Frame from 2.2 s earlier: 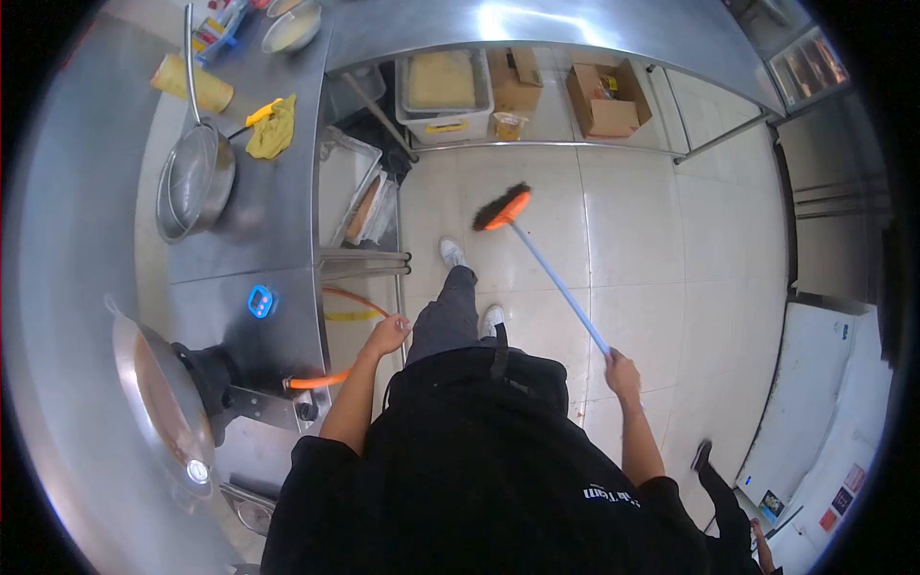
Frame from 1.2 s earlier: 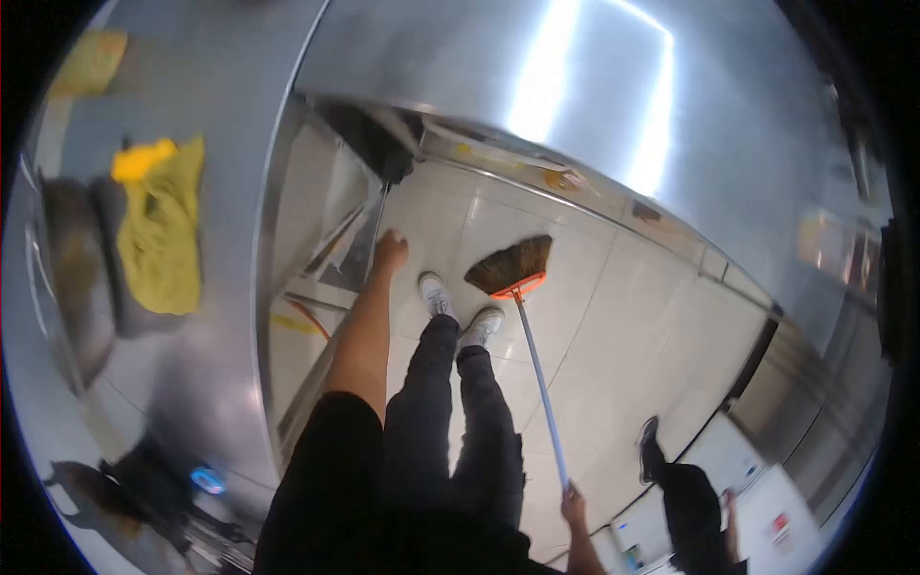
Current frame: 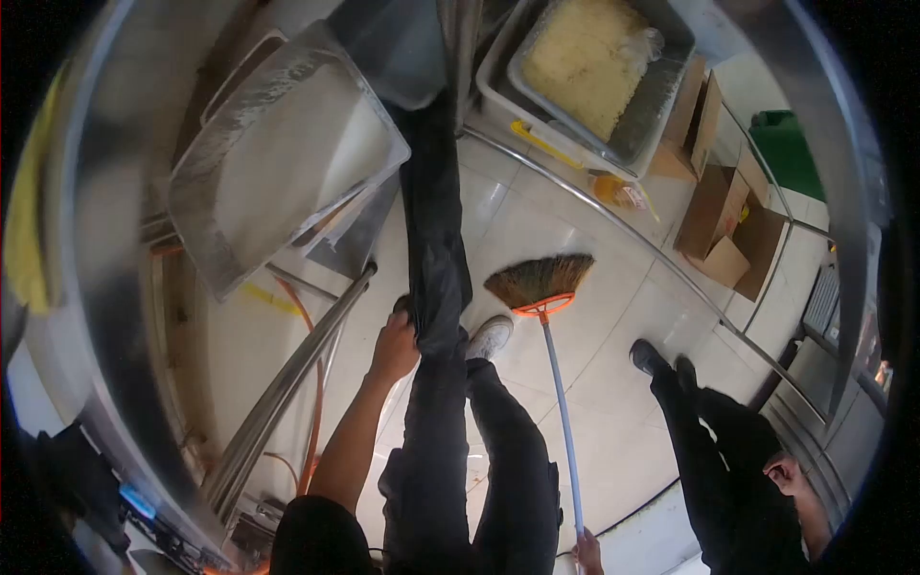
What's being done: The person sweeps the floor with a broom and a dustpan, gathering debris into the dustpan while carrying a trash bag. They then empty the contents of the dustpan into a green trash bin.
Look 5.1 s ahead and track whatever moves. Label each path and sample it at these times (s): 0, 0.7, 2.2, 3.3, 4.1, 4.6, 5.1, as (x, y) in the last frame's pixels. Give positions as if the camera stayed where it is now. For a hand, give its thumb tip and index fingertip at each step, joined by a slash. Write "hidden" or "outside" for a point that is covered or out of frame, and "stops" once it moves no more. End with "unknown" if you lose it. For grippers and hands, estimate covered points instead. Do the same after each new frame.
orange broom with blue handle: (542, 302) (548, 316) (476, 514) (536, 522) (484, 442) (501, 257) (501, 248)
black trash bag: (434, 230) (382, 413) (342, 533) outside (381, 559) (412, 289) (432, 216)
left hand: (411, 333)/(412, 324) (355, 483)/(357, 470) (339, 542)/(341, 534) outside/(340, 567) (361, 535)/(362, 521) (360, 228)/(368, 228) (353, 145)/(361, 141)
right hand: (578, 534)/(578, 526) (596, 549)/(601, 538) outside outside (585, 556)/(589, 540) (605, 489)/(608, 476) (628, 461)/(629, 449)

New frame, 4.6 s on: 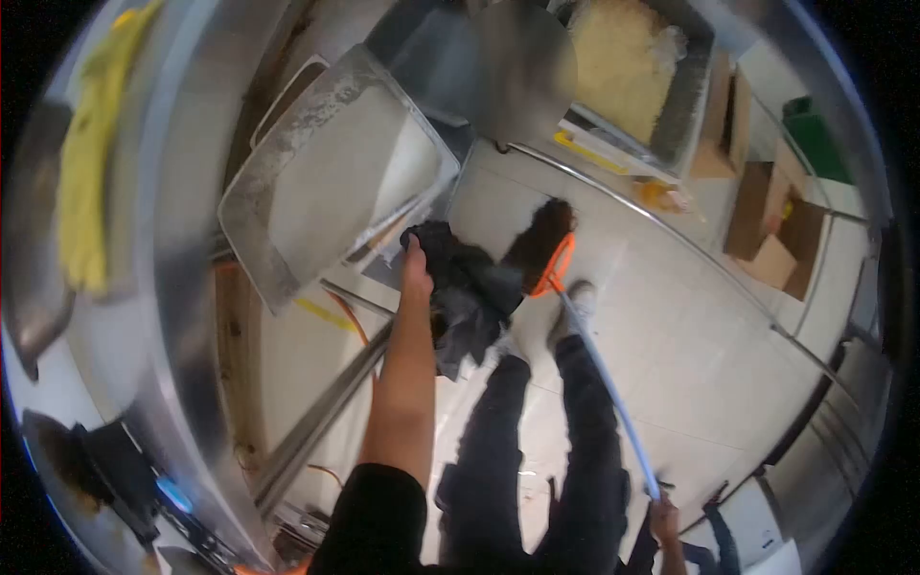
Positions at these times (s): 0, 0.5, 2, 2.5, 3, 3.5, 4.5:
orange broom with blue handle: (552, 267) (551, 259) (574, 338) (473, 351) (450, 385) (381, 402) (510, 310)
black trash bag: (464, 295) (483, 229) (452, 530) (483, 550) (508, 559) (515, 561) outside
left hand: (412, 237)/(420, 239) (402, 162)/(409, 158) outside/(444, 572) outside/(498, 573) (510, 574)/(509, 568) (506, 571)/(503, 564) outside
right hand: (656, 502)/(659, 489) (680, 471)/(682, 459) (693, 475)/(692, 463) (700, 513)/(701, 494) (678, 532)/(675, 514) (626, 475)/(625, 457) (665, 414)/(666, 408)

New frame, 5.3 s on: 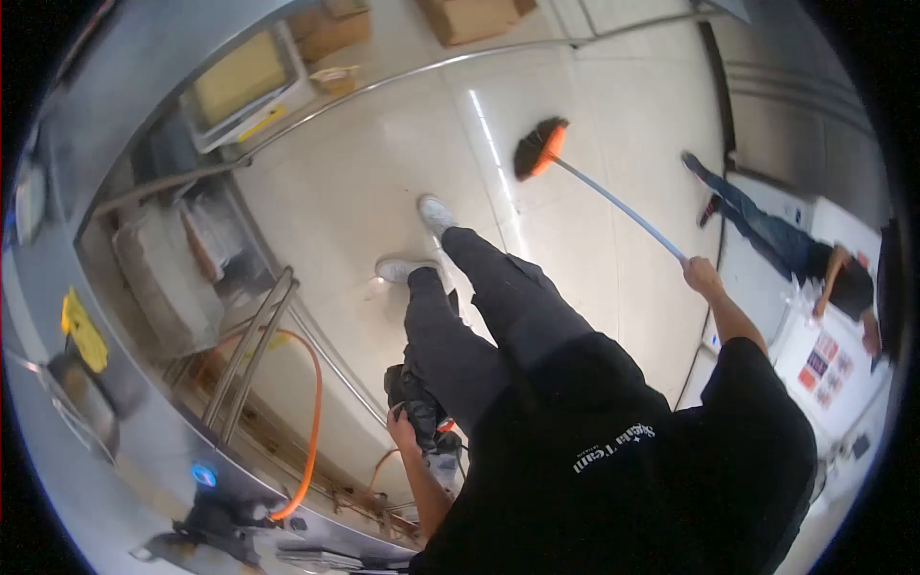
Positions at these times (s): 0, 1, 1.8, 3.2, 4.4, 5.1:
orange broom with blue handle: (548, 152) (435, 295) (380, 162) (531, 84) (653, 132) (639, 172)
black trash bag: (418, 410) (426, 447) (453, 392) (462, 230) (489, 96) (681, 51)
left hand: (405, 412)/(404, 404) (435, 465)/(433, 460) (436, 381)/(433, 375) (467, 274)/(463, 267) (476, 75)/(474, 77) (690, 51)/(689, 53)
right hand: (681, 259)/(692, 271) (589, 326)/(598, 322) (513, 207)/(518, 209) (642, 197)/(645, 208) (696, 242)/(696, 259) (624, 173)/(616, 175)

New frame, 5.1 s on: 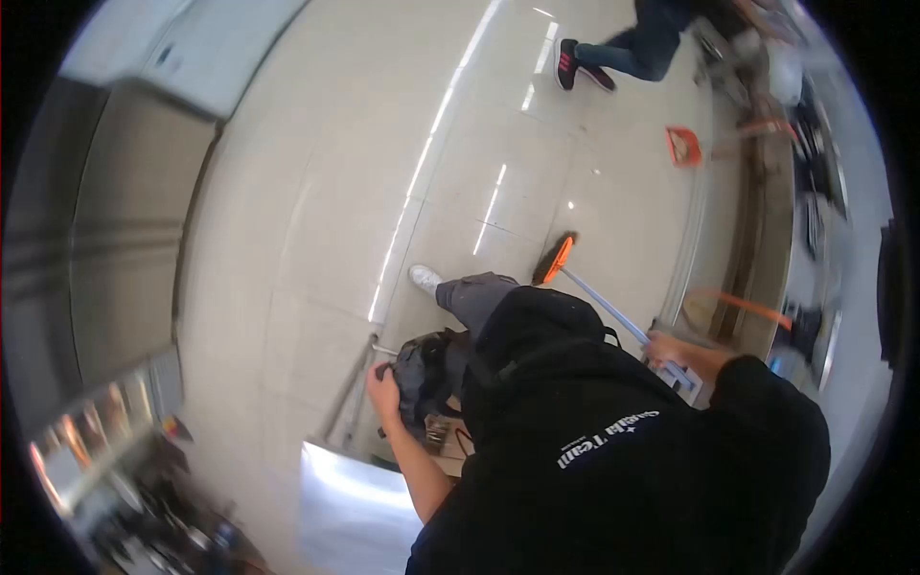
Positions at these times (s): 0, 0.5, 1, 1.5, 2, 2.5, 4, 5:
orange broom with blue handle: (558, 260) (472, 177) (455, 204) (391, 190) (501, 81) (588, 224) (695, 152) (675, 66)
black trash bag: (425, 377) (300, 331) (226, 256) (231, 239) (275, 163) (351, 143) (529, 64) (570, 76)
left hand: (394, 368)/(392, 362) (272, 324)/(275, 319) (207, 236)/(213, 235) (193, 238)/(197, 237) (266, 116)/(271, 115) (343, 123)/(345, 127) (527, 48)/(524, 53) (564, 57)/(560, 59)
right hand: (653, 334)/(655, 336) (500, 258)/(505, 263) (424, 361)/(431, 355) (357, 260)/(355, 265) (445, 128)/(443, 132) (555, 335)/(552, 330) (699, 208)/(693, 210) (694, 136)/(685, 131)

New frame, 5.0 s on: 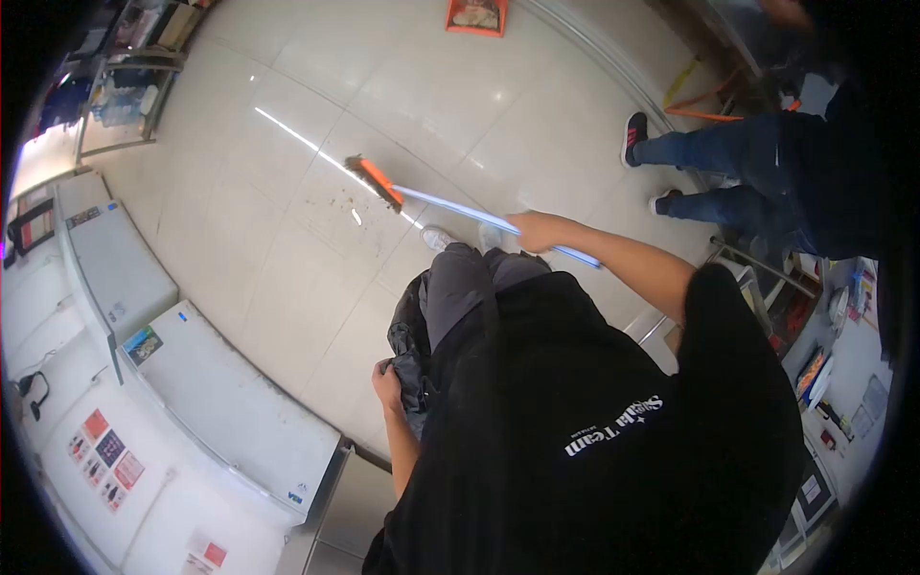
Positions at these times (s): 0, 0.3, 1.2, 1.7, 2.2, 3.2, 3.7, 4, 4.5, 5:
orange broom with blue handle: (379, 183) (509, 108) (311, 120) (293, 31) outside outside outside (263, 75) (263, 83) outside
black trash bag: (410, 352) (402, 321) (344, 247) (282, 137) outside outside (262, 169) (279, 204) (352, 248) (328, 202)
orange long-handled dustpan: (476, 16) (476, 16) (476, 16) (476, 16) (476, 16) outside (262, 98) (247, 158) (340, 193) (330, 140)
left hand: (391, 366)/(391, 360) (387, 343)/(388, 338) (314, 263)/(318, 257) (245, 123)/(246, 118) outside outside (205, 222)/(205, 239) (251, 258)/(256, 272) (335, 300)/(333, 317) (296, 254)/(295, 271)
right hand: (522, 242)/(507, 231) (639, 202)/(631, 193) (382, 150)/(384, 152) (428, 32)/(423, 38) (610, 15)/(612, 20) outside (346, 10)/(346, 12) (312, 69)/(312, 71) (333, 49)/(336, 51) outside

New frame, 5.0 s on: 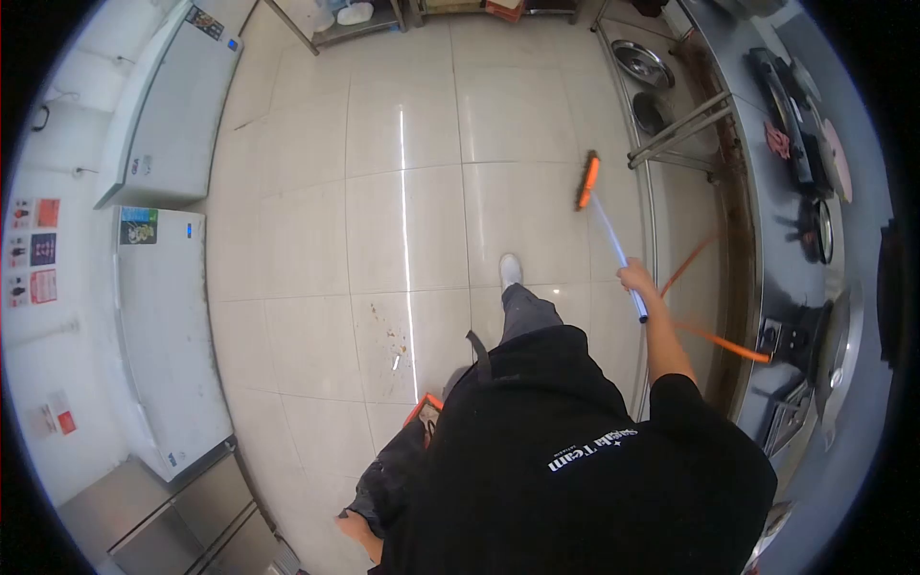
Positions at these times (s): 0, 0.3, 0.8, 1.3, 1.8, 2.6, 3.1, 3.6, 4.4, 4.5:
orange broom with blue handle: (589, 183) (631, 191) (544, 149) (431, 53) (355, 24) (362, 14) (363, 6) (345, 72) (251, 219) (244, 247)
black trash bag: (391, 482) (381, 444) (334, 335) (302, 262) (292, 190) (281, 147) (287, 175) (265, 236) (311, 251) (307, 248)
orange long-handled dustpan: (427, 417) (410, 363) (354, 243) (318, 199) (318, 155) (314, 110) (301, 135) (242, 226) (298, 277) (296, 276)
small blue cap: hidden hidden hidden hidden hidden (379, 6) (382, 21) (325, 91) (254, 225) (247, 253)
left hand: (346, 509)/(336, 514) (333, 477)/(323, 487) (284, 370)/(275, 384) (257, 300)/(247, 315) (237, 211)/(224, 230) (218, 157)/(204, 174) (244, 200)/(233, 222) (262, 271)/(264, 279) (321, 274)/(328, 277) (318, 274)/(324, 277)
right hand: (623, 271)/(623, 271) (645, 231)/(648, 236) (554, 145)/(553, 146) (449, 64)/(450, 66) (397, 47)/(401, 49) (380, 49)/(384, 53) (413, 24)/(417, 30) (357, 61)/(359, 57) (253, 167)/(253, 165) (243, 199)/(243, 198)

